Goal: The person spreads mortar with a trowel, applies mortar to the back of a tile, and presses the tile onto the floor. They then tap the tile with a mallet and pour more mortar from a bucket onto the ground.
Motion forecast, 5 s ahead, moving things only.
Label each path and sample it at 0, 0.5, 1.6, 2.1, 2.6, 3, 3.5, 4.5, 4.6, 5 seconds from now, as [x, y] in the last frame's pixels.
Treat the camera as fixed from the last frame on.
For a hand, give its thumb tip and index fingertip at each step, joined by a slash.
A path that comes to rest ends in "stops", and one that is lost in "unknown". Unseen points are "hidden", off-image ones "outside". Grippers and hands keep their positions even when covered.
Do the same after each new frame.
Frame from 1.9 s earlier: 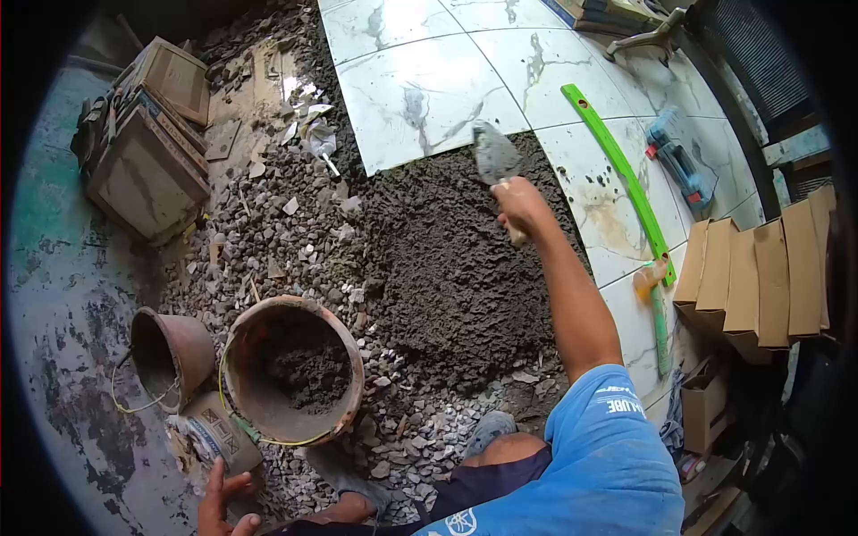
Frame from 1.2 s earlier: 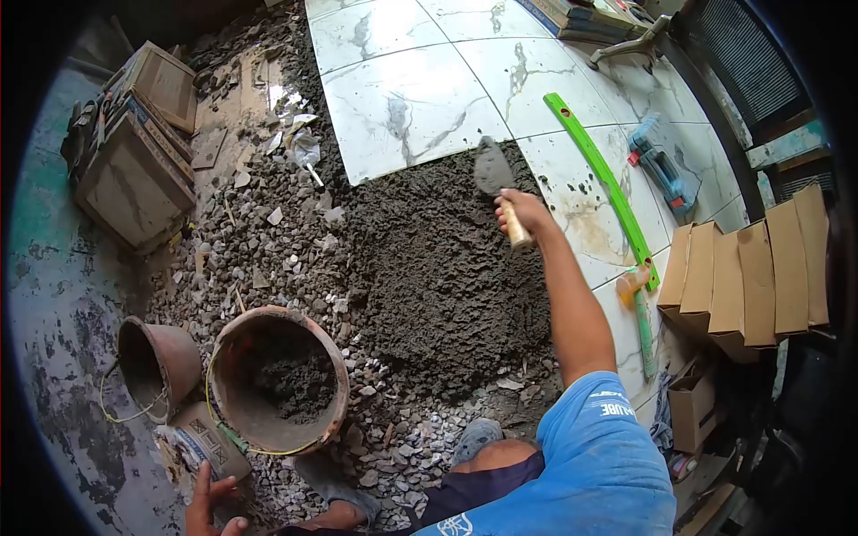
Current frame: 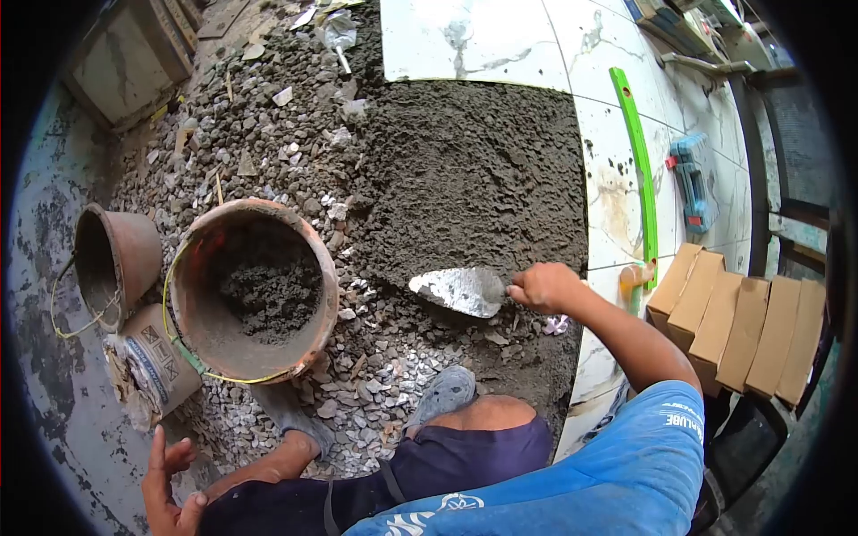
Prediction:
steel trowel with wooden handle: [469, 292] [489, 259] [545, 148] [566, 154] [590, 127] [569, 110] [432, 79] [451, 87] [488, 86] [607, 110]
left hand: [199, 492]/[163, 429] [221, 502]/[182, 432] [228, 507]/[189, 442] [227, 495]/[190, 426] [232, 523]/[196, 455] [183, 475]/[156, 401] [123, 459]/[97, 391] [216, 483]/[184, 410] [222, 483]/[190, 409] [260, 483]/[222, 418]
right hand: [511, 290]/[528, 292] [528, 262]/[538, 254] [544, 170]/[535, 177] [568, 189]/[572, 184] [596, 130]/[592, 140] [575, 104]/[570, 114] [437, 69]/[435, 78] [489, 81]/[500, 77] [523, 82]/[531, 79] [638, 115]/[643, 114]

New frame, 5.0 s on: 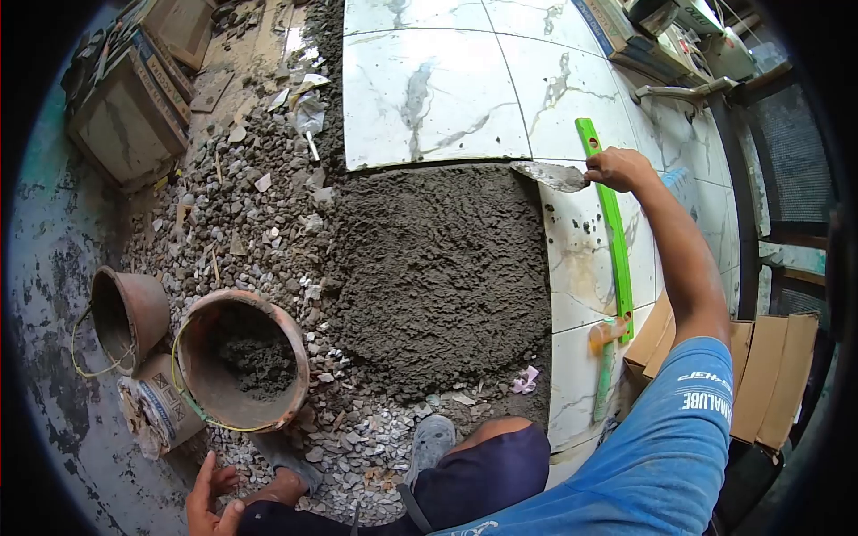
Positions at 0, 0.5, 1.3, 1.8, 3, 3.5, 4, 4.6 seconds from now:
steel trowel with wooden handle: [559, 177] [554, 215] [561, 371] [559, 377] [433, 264] [412, 265] [521, 218] [527, 285]
left hand: [238, 502]/[215, 457] [268, 501]/[246, 454] [245, 507]/[233, 467] [254, 509]/[241, 469] [258, 531]/[228, 485] [256, 511]/[244, 467] [257, 508]/[244, 465] [278, 520]/[251, 465]
right hand: [591, 178]/[599, 174] [563, 222]/[568, 244] [574, 387]/[570, 404] [569, 386]/[571, 401] [398, 290]/[416, 286] [380, 287]/[392, 285] [521, 267]/[530, 257] [532, 335]/[543, 319]

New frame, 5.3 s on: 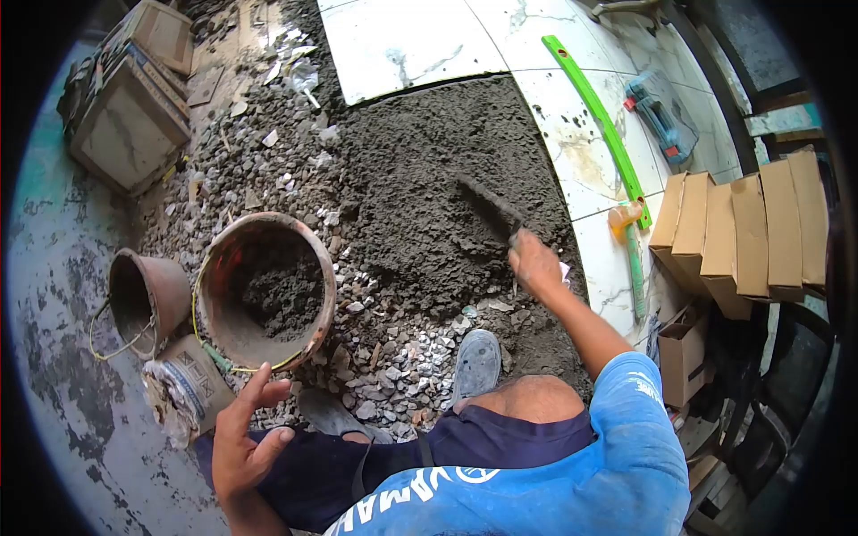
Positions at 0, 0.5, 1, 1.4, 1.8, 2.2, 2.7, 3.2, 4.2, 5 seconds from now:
steel trowel with wooden handle: [499, 213] [464, 255] [477, 248] [493, 246] [501, 246] [564, 234] [536, 195] [525, 183] [545, 201] [541, 261]
left hand: [294, 437]/[263, 366] [288, 442]/[255, 373] [287, 436]/[258, 369] [291, 420]/[267, 353] [299, 413]/[275, 347] [298, 409]/[271, 343] [298, 409]/[274, 343] [282, 395]/[266, 347] [296, 384]/[284, 336] [282, 415]/[257, 349]
right hand: [512, 254]/[520, 236] [477, 311]/[485, 299] [474, 292]/[479, 290] [499, 291]/[501, 292] [508, 295]/[511, 298] [548, 272]/[549, 274] [511, 244]/[518, 250] [487, 189]/[488, 196] [510, 201]/[501, 208] [528, 304]/[544, 290]

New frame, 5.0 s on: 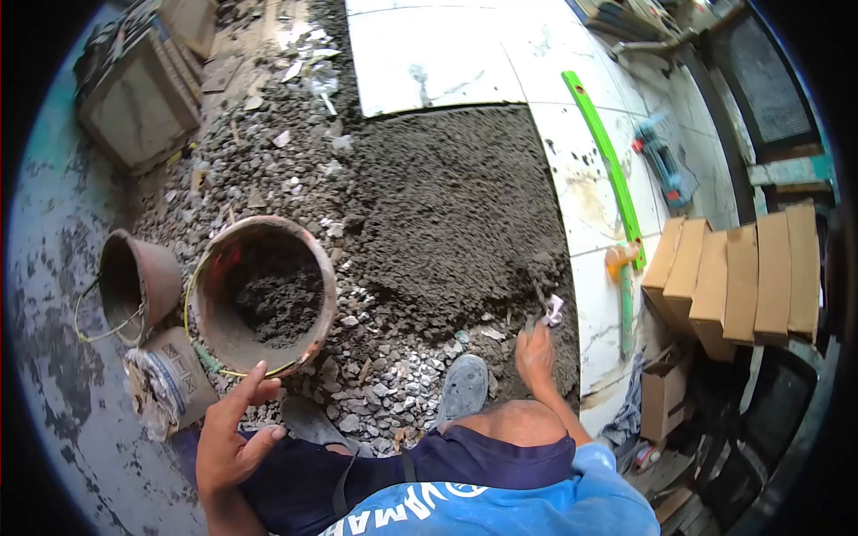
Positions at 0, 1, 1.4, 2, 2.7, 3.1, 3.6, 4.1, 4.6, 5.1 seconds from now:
steel trowel with wooden handle: [539, 295] [461, 285] [471, 300] [470, 139] [286, 298] [211, 239] stops
large pinkish bucket with yellow and green handle: [263, 296] [263, 296] [263, 296] [263, 296] [264, 293] [248, 300] [190, 233] [195, 234] [201, 229] [201, 229]
left hand: [282, 430]/[260, 361] [283, 462]/[250, 390] [283, 467]/[248, 395] [196, 456]/[171, 400] [194, 346]/[200, 349] [149, 280]/[147, 286] [113, 202]/[113, 211] [102, 271]/[83, 274] [181, 383]/[159, 346] [212, 523]/[178, 478]
right hand: [522, 335]/[537, 322] [494, 318]/[500, 306] [519, 299]/[524, 289] [483, 204]/[492, 175] [285, 338]/[273, 325] [272, 388]/[262, 329] [557, 440]/[570, 429] [535, 426]/[545, 411] [532, 393]/[533, 402] [319, 121]/[314, 92]

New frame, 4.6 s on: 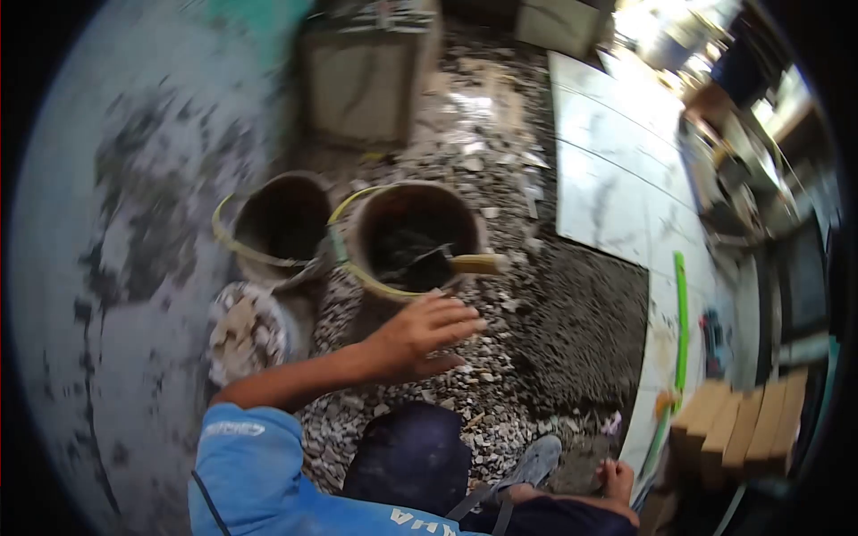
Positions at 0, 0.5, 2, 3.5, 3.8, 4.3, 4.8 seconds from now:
square tile with brown ribbed back: outside outside outside [305, 504] [259, 444] [282, 423] [279, 372]
left hand: [456, 363]/[482, 327] [365, 507]/[319, 448] outside [136, 522]/[148, 507] [123, 530]/[188, 528] [224, 481]/[261, 486] [249, 442]/[274, 444]
right hand: [606, 463]/[601, 471] [613, 252]/[610, 230] outside/[312, 516] [449, 367]/[508, 384] [247, 215]/[319, 215] [182, 328]/[213, 311] [211, 316]/[208, 298]

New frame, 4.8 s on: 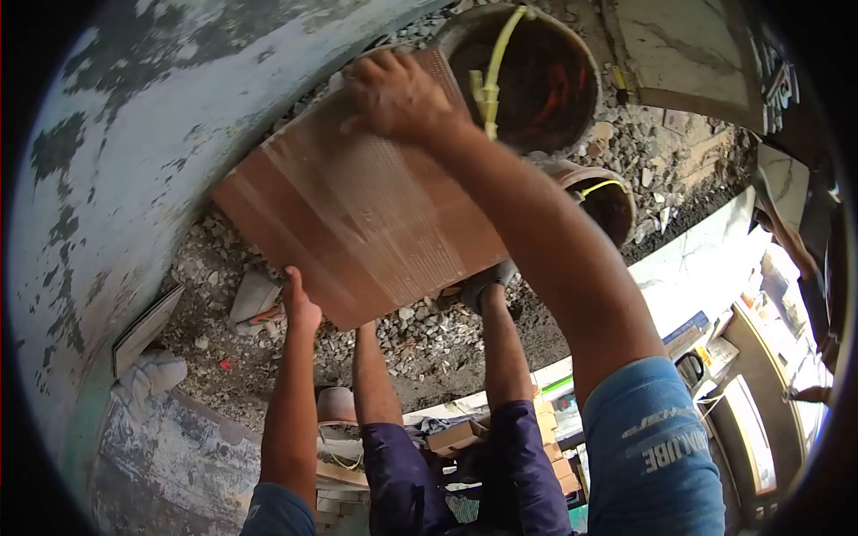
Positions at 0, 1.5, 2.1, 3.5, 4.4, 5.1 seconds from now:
steel trowel with wooden handle: hidden [688, 155] [660, 74] [566, 264] [672, 303] [666, 238]
pinkish-grey bucket with pale yellow handle: [519, 80] [519, 80] [542, 83] [566, 80] stops
square tile with brown ribbed back: [359, 194] [381, 162] [381, 162] [351, 176] [546, 267] [538, 230]
left hand: [287, 270]/[300, 258] [354, 182]/[303, 170] [498, 117]/[456, 58] [294, 259]/[276, 233] [536, 281]/[528, 260] [500, 144]/[477, 143]
right hand: [346, 126]/[351, 84] [654, 211]/[649, 208] [623, 91]/[631, 93] [504, 290]/[513, 282] [637, 309]/[631, 310] [637, 252]/[643, 248]

